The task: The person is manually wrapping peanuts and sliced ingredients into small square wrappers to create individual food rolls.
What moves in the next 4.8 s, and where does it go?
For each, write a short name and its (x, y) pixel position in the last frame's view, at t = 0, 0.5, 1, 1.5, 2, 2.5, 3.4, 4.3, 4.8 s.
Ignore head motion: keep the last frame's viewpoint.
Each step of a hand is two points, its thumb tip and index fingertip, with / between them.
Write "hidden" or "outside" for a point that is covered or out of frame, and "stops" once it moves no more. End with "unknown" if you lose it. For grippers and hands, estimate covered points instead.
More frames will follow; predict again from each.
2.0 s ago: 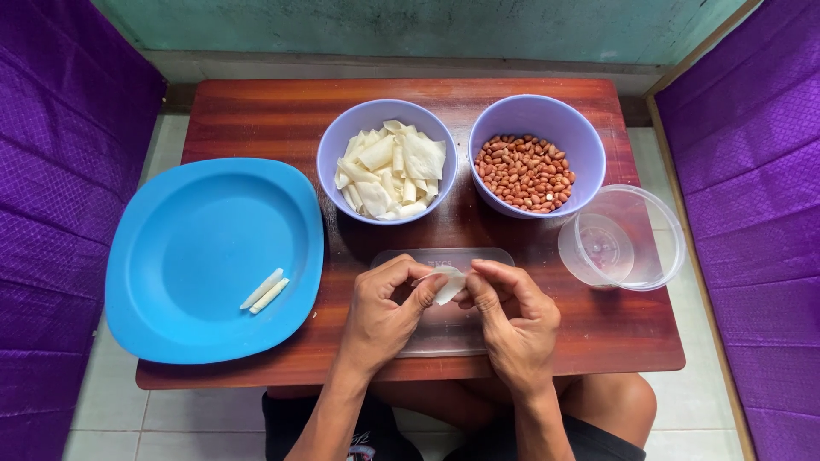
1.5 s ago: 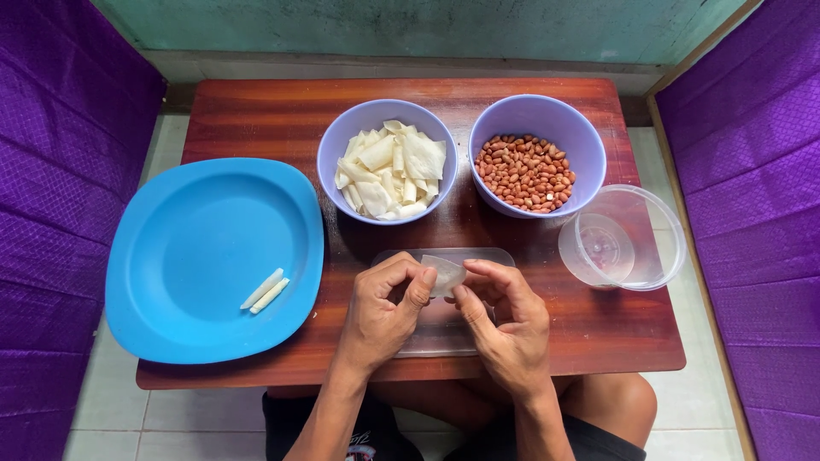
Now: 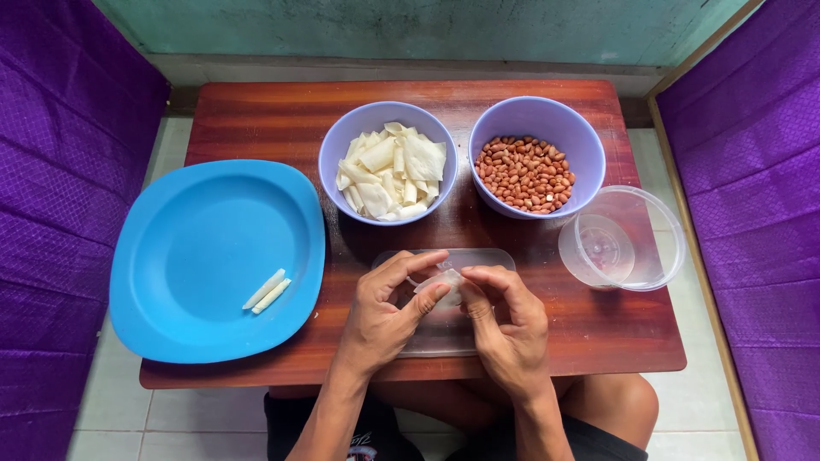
small white square wrapper: (443, 287) (447, 293) (444, 296) (441, 294) (450, 289) (446, 292) (453, 283) (447, 307) (457, 303)
left hand: (449, 293)/(451, 258) (439, 283)/(437, 296) (440, 283)/(438, 296) (436, 273)/(422, 304) (445, 285)/(429, 301) (443, 283)/(432, 302) (442, 280)/(434, 301) (437, 285)/(432, 291) (450, 312)/(452, 297)
right hand: (461, 292)/(462, 274) (467, 291)/(466, 275) (459, 293)/(466, 269) (443, 308)/(453, 272) (463, 293)/(461, 278) (460, 297)/(458, 279) (474, 289)/(471, 274) (472, 305)/(468, 285) (466, 329)/(463, 308)

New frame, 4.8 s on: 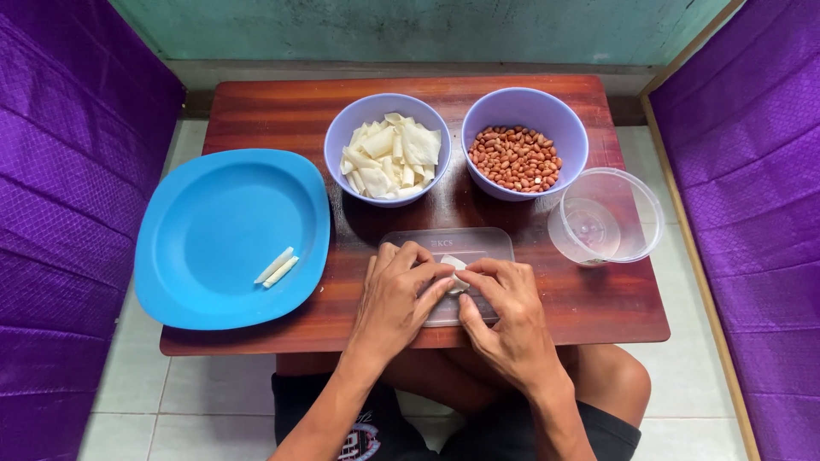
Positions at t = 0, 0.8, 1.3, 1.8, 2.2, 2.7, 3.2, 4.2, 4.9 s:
small white square wrapper: (454, 273) (458, 277) (462, 287) (465, 294) (467, 294) (466, 296) (463, 281) (456, 264) (446, 260)
left hand: (447, 281)/(449, 269) (451, 267)/(461, 257) (459, 276)/(463, 268) (463, 281)/(464, 282) (463, 283)/(464, 282) (465, 285)/(462, 286) (458, 274)/(462, 264) (439, 274)/(442, 247) (462, 162)/(487, 160)
right hand: (462, 297)/(458, 277) (477, 284)/(472, 270) (470, 287)/(471, 259) (475, 287)/(469, 274) (475, 288)/(471, 271) (475, 290)/(473, 278) (477, 290)/(480, 264) (479, 295)/(473, 275) (513, 167)/(504, 158)

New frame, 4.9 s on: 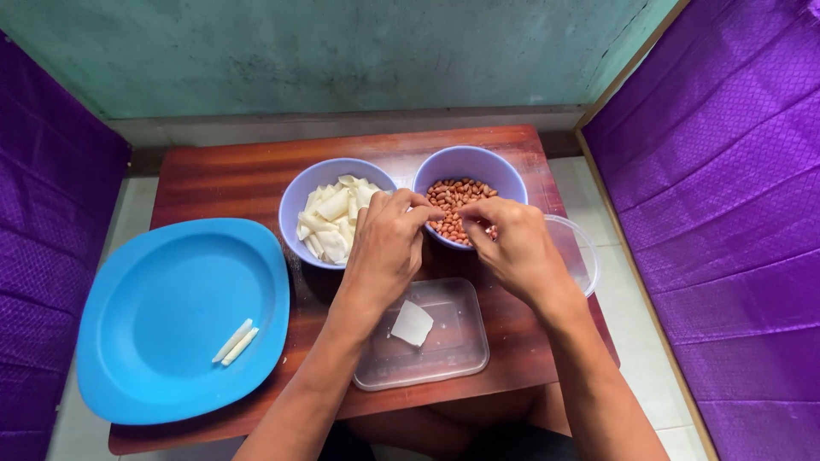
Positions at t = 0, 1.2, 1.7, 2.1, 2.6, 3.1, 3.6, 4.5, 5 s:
left hand: (419, 223)/(444, 220) (402, 303)/(422, 313) (413, 344)/(412, 341) (414, 341)/(416, 335) (417, 338)/(418, 335) (413, 343)/(412, 335) (413, 337)/(415, 328) (412, 336)/(411, 335) (416, 340)/(411, 339)
right hand: (469, 226)/(460, 218) (439, 330)/(428, 327) (423, 338)/(417, 337) (432, 339)/(424, 336) (427, 334)/(421, 335) (431, 353)/(419, 338) (420, 336)/(420, 330) (420, 336)/(416, 337) (422, 336)/(422, 338)

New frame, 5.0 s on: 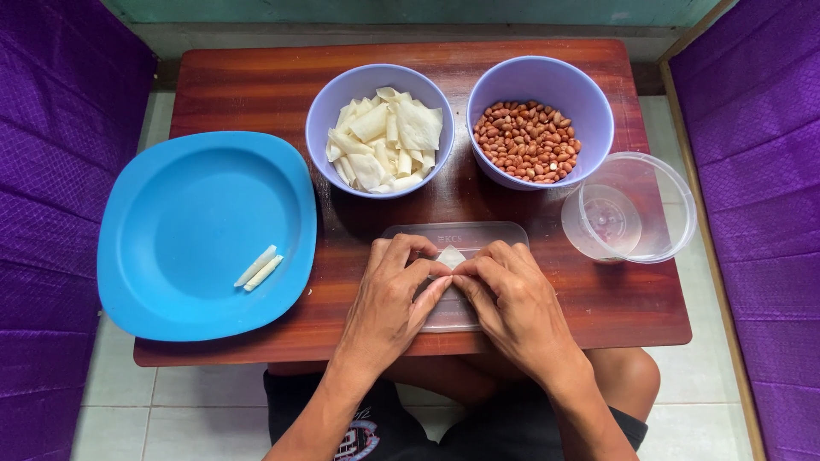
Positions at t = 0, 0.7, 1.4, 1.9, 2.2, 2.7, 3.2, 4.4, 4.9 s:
left hand: (451, 278)/(446, 278) (446, 281)/(445, 271) (444, 278)/(444, 271) (447, 279)/(445, 263) (445, 278)/(443, 264) (444, 279)/(444, 268) (432, 267)/(443, 251) (462, 274)/(452, 269) (458, 275)/(462, 260)

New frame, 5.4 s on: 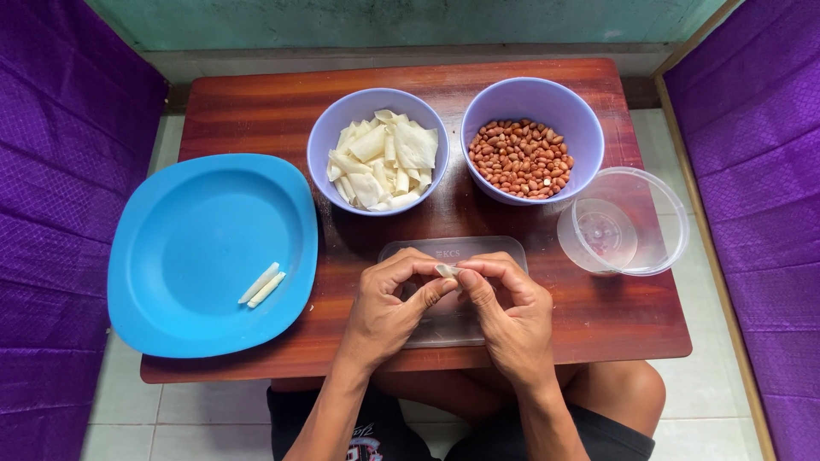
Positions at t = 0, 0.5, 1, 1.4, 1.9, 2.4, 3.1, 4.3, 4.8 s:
small white square wrapper: (445, 270) (444, 274) (438, 285) (435, 284) (440, 295) (471, 280) (477, 274) (232, 268) (233, 270)
left hand: (454, 287)/(453, 279) (456, 290)/(450, 282) (456, 301)/(431, 282) (446, 295)/(445, 286) (444, 289)/(444, 283) (461, 308)/(463, 284) (457, 297)/(459, 286) (220, 276)/(233, 268) (222, 275)/(234, 274)
right hand: (461, 279)/(455, 271) (460, 283)/(454, 276) (458, 294)/(435, 287) (446, 296)/(439, 287) (434, 312)/(431, 293) (469, 293)/(457, 285) (481, 283)/(467, 278) (242, 260)/(262, 263) (240, 283)/(259, 271)

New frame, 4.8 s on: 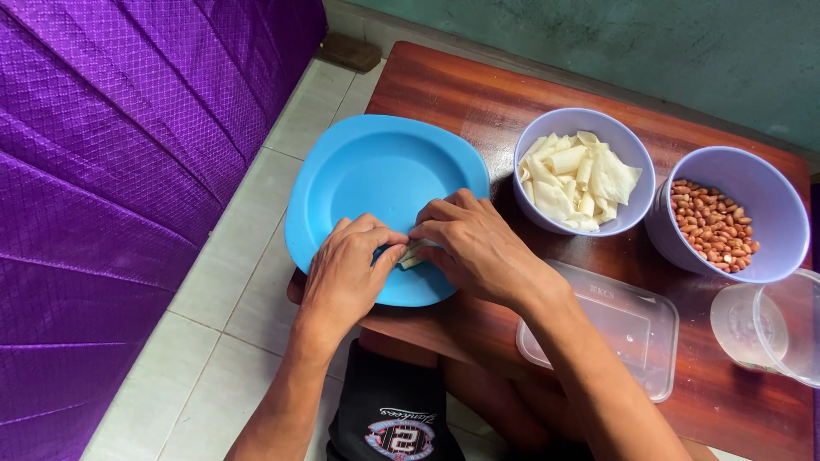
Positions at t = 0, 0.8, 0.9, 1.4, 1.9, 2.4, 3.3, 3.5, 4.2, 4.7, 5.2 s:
small white square wrapper: (410, 245) (435, 251) stops
small white square wrapper: (616, 177) (616, 177) (616, 177) (608, 193) (613, 218) (620, 339) (604, 335) (606, 335) (608, 337) (611, 340) (618, 344)
left hand: (398, 245)/(404, 247) (592, 335)/(594, 275) (596, 335)/(602, 279) (607, 180)/(625, 155) (627, 197)/(643, 170) (664, 335)/(663, 328) (650, 339)/(646, 335) (654, 350)/(642, 337) (649, 351)/(651, 345) (639, 337)/(641, 328) (642, 343)/(635, 342)
right hand: (418, 260)/(434, 255) (616, 343)/(625, 308) (621, 344)/(630, 310) (633, 223)/(636, 196) (653, 221)/(644, 208) (651, 337)/(644, 318) (652, 338)/(657, 321) (654, 350)/(667, 332) (652, 348)/(650, 337) (648, 352)/(645, 334) (650, 346)/(638, 337)

